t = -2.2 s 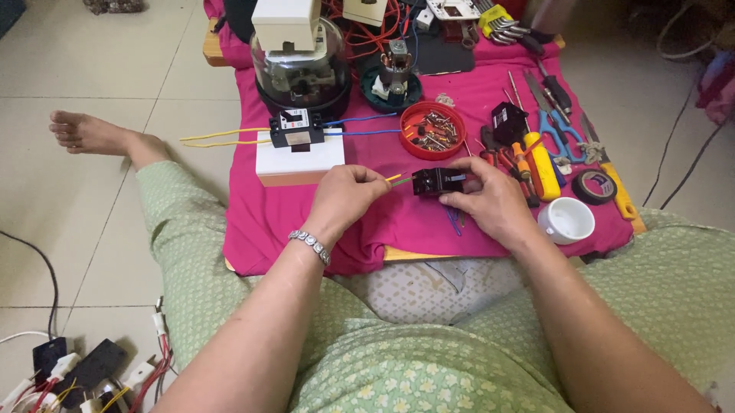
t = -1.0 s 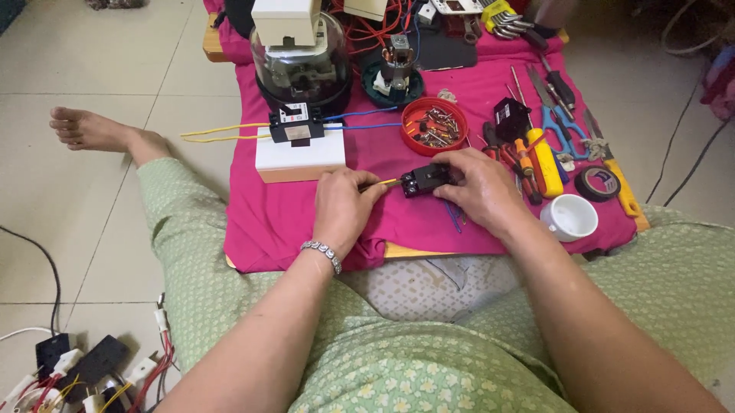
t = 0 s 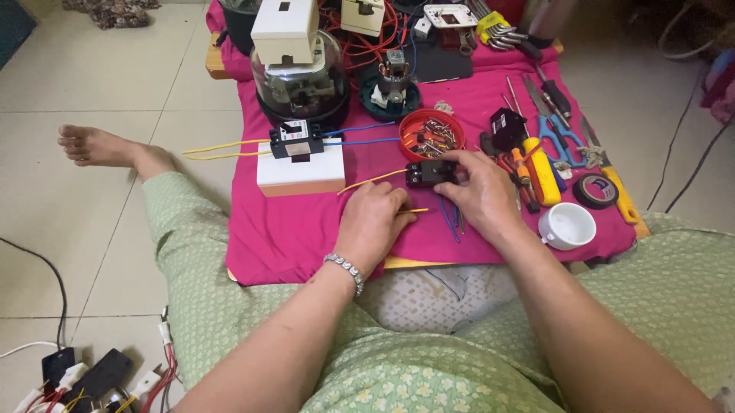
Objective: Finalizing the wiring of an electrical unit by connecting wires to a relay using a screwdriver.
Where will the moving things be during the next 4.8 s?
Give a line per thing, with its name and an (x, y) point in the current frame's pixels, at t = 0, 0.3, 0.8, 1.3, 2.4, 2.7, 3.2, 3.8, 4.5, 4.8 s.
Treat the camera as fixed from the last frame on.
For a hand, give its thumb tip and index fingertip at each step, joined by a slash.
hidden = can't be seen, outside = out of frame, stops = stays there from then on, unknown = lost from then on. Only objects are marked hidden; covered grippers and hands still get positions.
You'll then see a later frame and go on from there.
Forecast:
black relay block: (431, 173) (428, 175) (419, 181) stops
short yellow-green wire: (371, 179) (397, 173) (392, 179) (382, 184) (383, 184) (386, 184) (387, 184) (388, 184) stops
long red-handled screwdriver: (467, 157) (467, 157) (467, 157) (467, 157) (467, 157) (467, 157) (467, 157) (467, 157) (483, 197) (500, 186)
left hand: (413, 222)/(401, 211) (393, 197)/(387, 181) (391, 188)/(394, 176) (388, 192)/(397, 172) (381, 192)/(387, 182) (388, 193)/(391, 173) (387, 193)/(395, 174) stops
right hand: (441, 192)/(442, 160) (439, 194)/(437, 161) (436, 195)/(427, 164) (435, 195)/(424, 165) (438, 195)/(428, 165) (437, 196)/(427, 165) (437, 197)/(425, 165) (468, 194)/(468, 174) (483, 213)/(499, 207) (513, 198)/(515, 189)

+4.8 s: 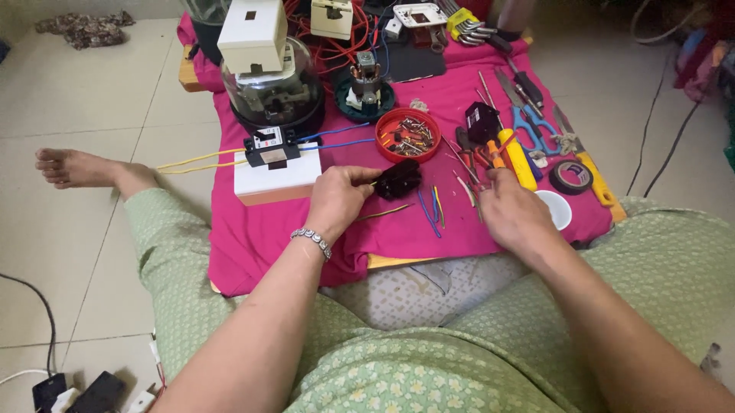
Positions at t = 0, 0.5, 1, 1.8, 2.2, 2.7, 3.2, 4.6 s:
short yellow-green wire: (372, 184) (373, 183) (373, 184) (374, 185) (374, 185) (375, 186) (377, 187) (315, 213)
long red-handled screwdriver: (475, 180) (468, 240) (463, 236) (464, 236) (464, 236) (467, 238) (467, 242) (464, 249)
right hand: (488, 190)/(492, 181) (488, 270)/(487, 246) (480, 262)/(482, 243) (482, 266)/(484, 236) (479, 265)/(480, 236) (484, 255)/(488, 248) (476, 274)/(484, 248) (479, 265)/(474, 270)

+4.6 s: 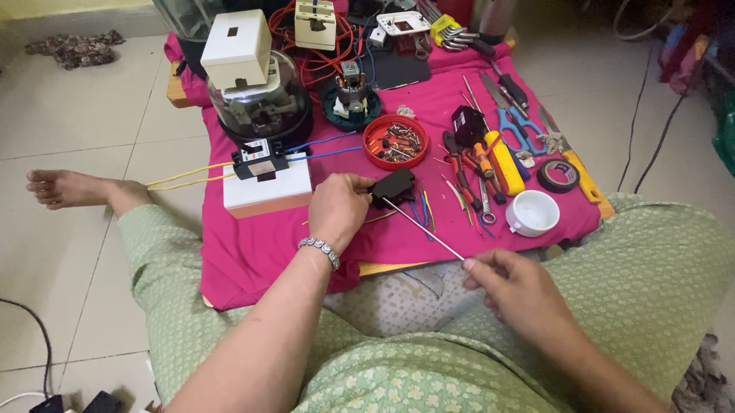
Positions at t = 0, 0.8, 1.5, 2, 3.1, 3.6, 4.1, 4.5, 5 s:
long red-handled screwdriver: (455, 254) (452, 257) (447, 254) (442, 259) stops
right hand: (471, 268)/(467, 273) (473, 257)/(461, 273) (455, 276)/(456, 257) (448, 279)/(444, 265) (440, 282)/(436, 265) (457, 265)/(443, 272) (445, 278)/(444, 256) (450, 270)/(430, 259) (441, 281)/(435, 249)

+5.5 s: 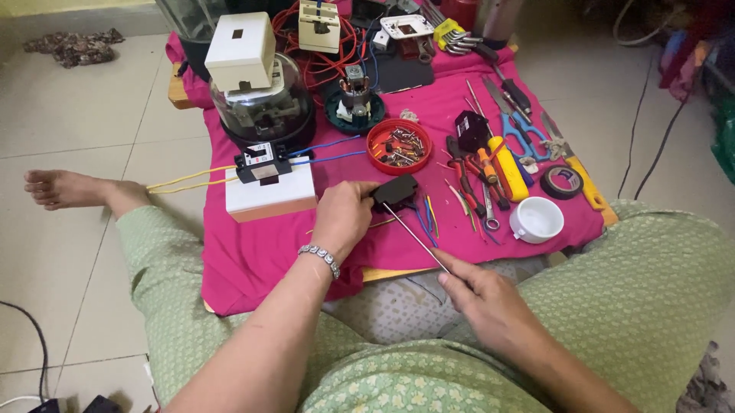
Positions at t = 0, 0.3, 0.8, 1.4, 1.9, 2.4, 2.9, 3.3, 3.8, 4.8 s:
long red-handled screwdriver: (441, 265) (440, 262) (439, 267) (442, 257) (448, 263) (438, 261) (440, 265) (448, 258) (447, 262) (474, 242)
right hand: (445, 279)/(435, 255) (449, 274)/(432, 255) (448, 279)/(432, 261) (448, 271)/(437, 252) (459, 281)/(447, 264) (447, 273)/(437, 260) (447, 283)/(440, 258) (457, 282)/(445, 254) (454, 286)/(445, 252) (465, 260)/(465, 258)

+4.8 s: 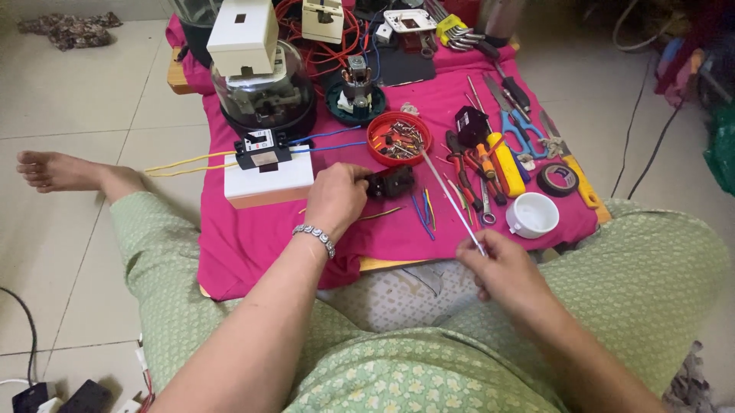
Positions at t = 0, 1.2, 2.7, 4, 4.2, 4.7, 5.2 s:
black relay block: (389, 182) (432, 188) (436, 183) (433, 185) (432, 185) (431, 185) (426, 186)
short yellow-green wire: (303, 211) (368, 183) (377, 170) (373, 179) (371, 180) (370, 182) (366, 185)
short yellow wire: (373, 216) hidden (386, 191) (374, 197) (371, 188) (373, 191) (366, 191)
long red-handled screwdriver: (472, 235) (463, 185) (458, 184) (459, 185) (458, 182) stops
left hand: (363, 186)/(370, 174) (398, 208)/(395, 206) (375, 196)/(382, 194) (375, 199)/(357, 179) (376, 191)/(360, 178) (384, 191)/(379, 188) (390, 191)/(388, 193)
right hand: (462, 253)/(463, 251) (458, 178)/(447, 186) (464, 175)/(445, 184) (460, 175)/(445, 182) (459, 175)/(444, 182) (459, 176)/(446, 180) (454, 177)/(442, 183)

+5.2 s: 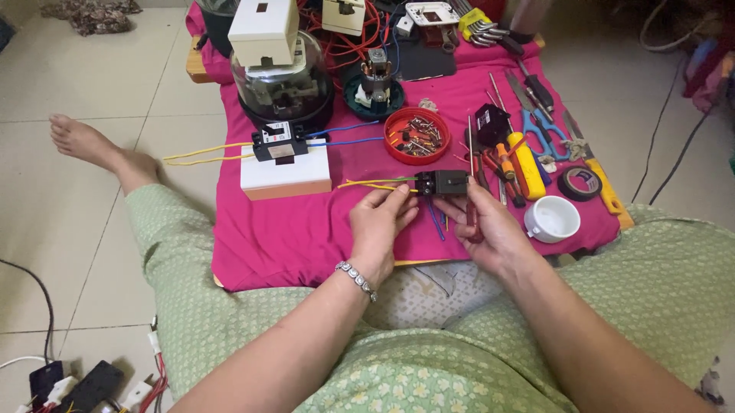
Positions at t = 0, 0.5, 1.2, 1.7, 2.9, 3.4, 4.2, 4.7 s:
black relay block: (442, 184) (429, 180) (419, 176) (418, 179) (417, 184) (418, 185) (416, 183) (412, 178)
short yellow-green wire: (380, 180) (367, 172) (355, 167) (363, 173) (387, 185) (384, 187) (385, 188) (385, 181)
short yellow wire: (380, 186) (364, 183) (359, 178) (363, 176) (386, 194) (387, 196) (389, 195) (383, 186)
long red-handled screwdriver: (472, 178) (462, 173) (451, 166) (455, 164) (450, 166) (451, 168) (445, 167) (439, 172)
left hand: (405, 187)/(403, 189) (397, 181)/(398, 180) (390, 177)/(390, 174) (393, 179)/(394, 177) (387, 202)/(379, 187) (381, 199)/(377, 197) (389, 201)/(387, 195) (387, 195)/(387, 182)
right hand: (472, 175)/(459, 181) (459, 173)/(457, 180) (446, 170)/(442, 176) (434, 169)/(442, 173) (427, 182)/(443, 177) (428, 184)/(443, 178) (426, 184)/(439, 177) (425, 183)/(437, 171)

